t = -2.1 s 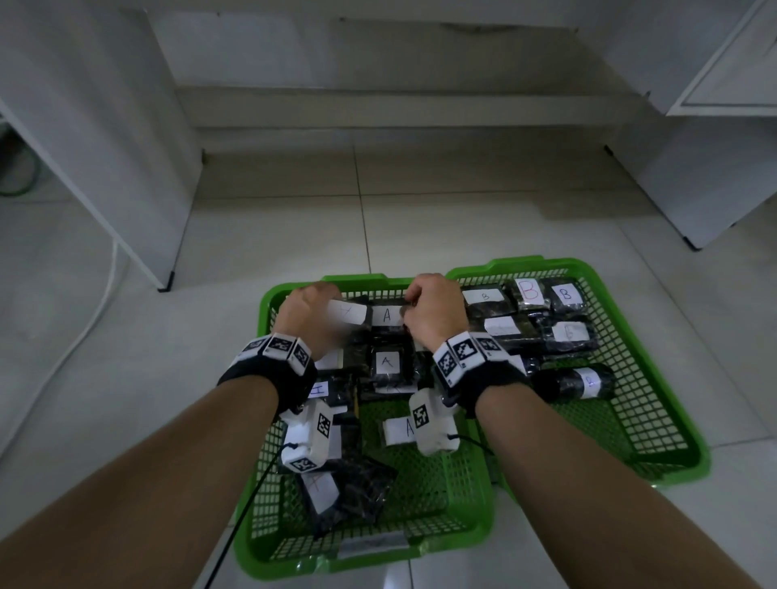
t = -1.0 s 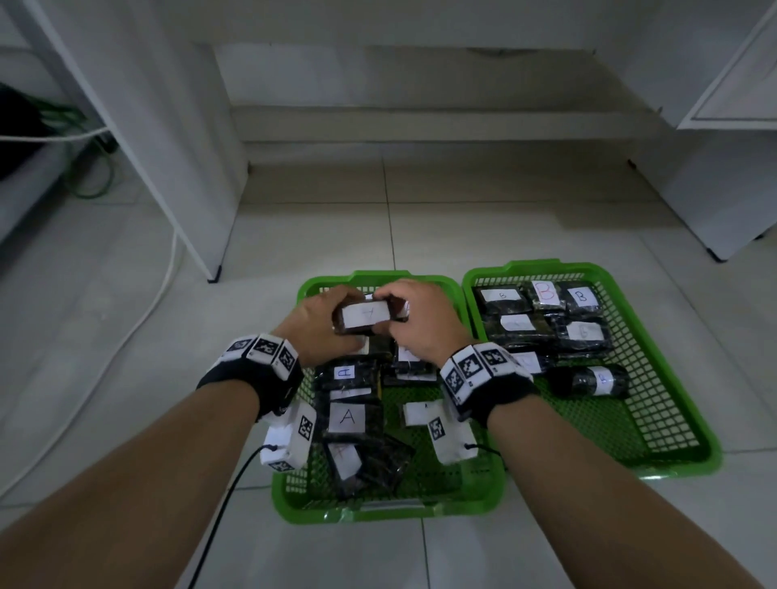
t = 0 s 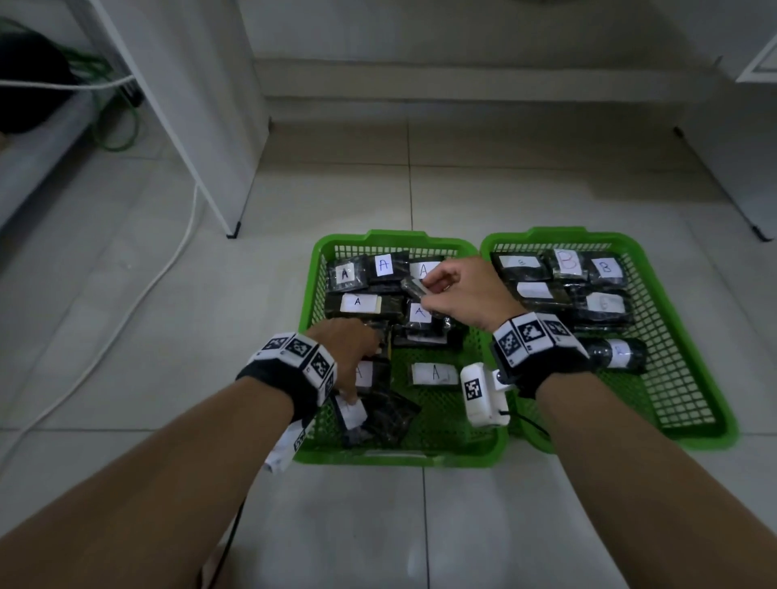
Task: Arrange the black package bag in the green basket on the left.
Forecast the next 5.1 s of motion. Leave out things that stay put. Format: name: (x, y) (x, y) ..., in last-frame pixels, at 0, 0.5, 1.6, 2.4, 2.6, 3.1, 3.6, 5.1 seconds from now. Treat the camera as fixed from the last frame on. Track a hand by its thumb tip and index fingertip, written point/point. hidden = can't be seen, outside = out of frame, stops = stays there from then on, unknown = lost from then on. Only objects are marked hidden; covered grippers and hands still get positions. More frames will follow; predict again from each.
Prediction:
slim black package with white A label: (415, 288) (428, 272) (445, 276) (456, 302) stops
wide black package with large A label: (369, 374) (368, 306) (372, 261) (360, 262) stops
long black package with red A label: (352, 414) (352, 414) (352, 414) (352, 414) (352, 414) (352, 414) (344, 414) (413, 302)
left hand: (356, 405)/(358, 362) (365, 334)/(368, 289) (361, 283)/(368, 251) (314, 298)/(330, 277) (319, 304)/(330, 280) (320, 312)/(336, 295) (323, 321)/(341, 305) (377, 340)/(382, 340)
right hand: (422, 305)/(421, 289) (434, 284)/(432, 275) (452, 279)/(450, 294) (362, 301)/(354, 306) (341, 303)/(341, 302) (331, 397)/(360, 374) (342, 398)/(350, 379) (439, 370)/(426, 343)

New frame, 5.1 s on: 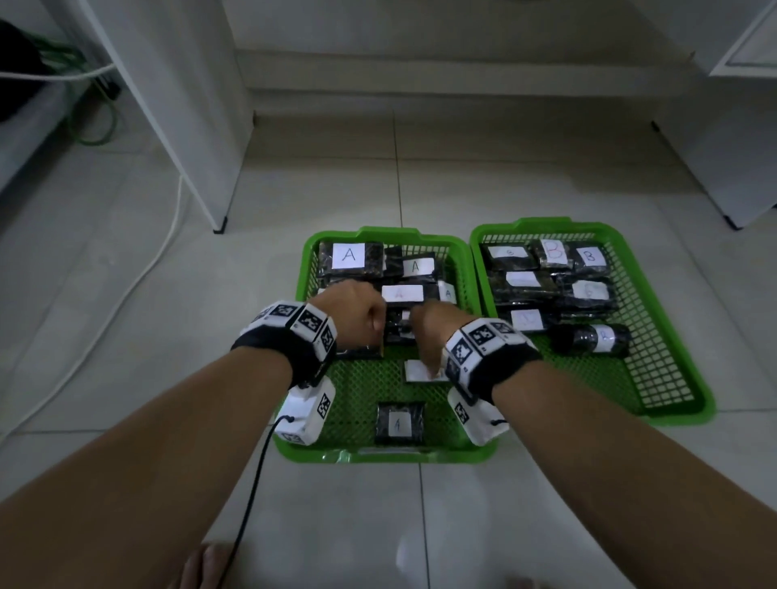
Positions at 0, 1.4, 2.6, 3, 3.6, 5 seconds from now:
small square black package: (399, 423) (395, 344) (322, 269) (368, 249) hidden hidden
small flat package covered by white A label: (422, 370) (427, 294) hidden hidden hidden hidden
left hand: (371, 331)/(376, 331) (386, 352)/(379, 346) (312, 261)/(308, 265) (359, 244)/(354, 234) (382, 310)/(386, 243) (376, 291)/(367, 239)
right hand: (432, 359)/(419, 333) (432, 312)/(453, 313) (350, 334)/(349, 328) (385, 271)/(396, 238) (433, 269)/(420, 271) (406, 275)/(398, 245)

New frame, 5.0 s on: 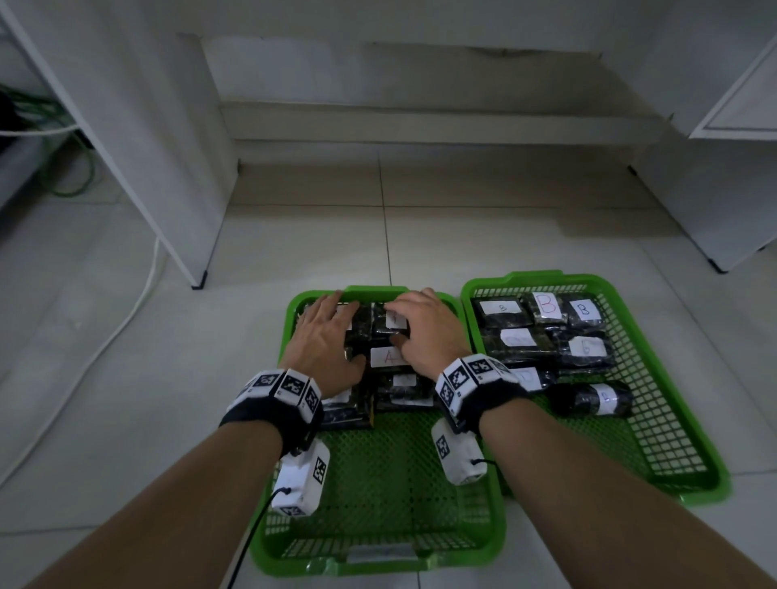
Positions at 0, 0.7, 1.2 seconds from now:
small black package with white A label: (393, 319) (427, 316) (416, 321)
left hand: (364, 357)/(354, 300) (385, 366)/(392, 321) (384, 359)/(388, 326)
right hand: (396, 337)/(386, 305) (430, 333)/(420, 303) (415, 338)/(407, 305)

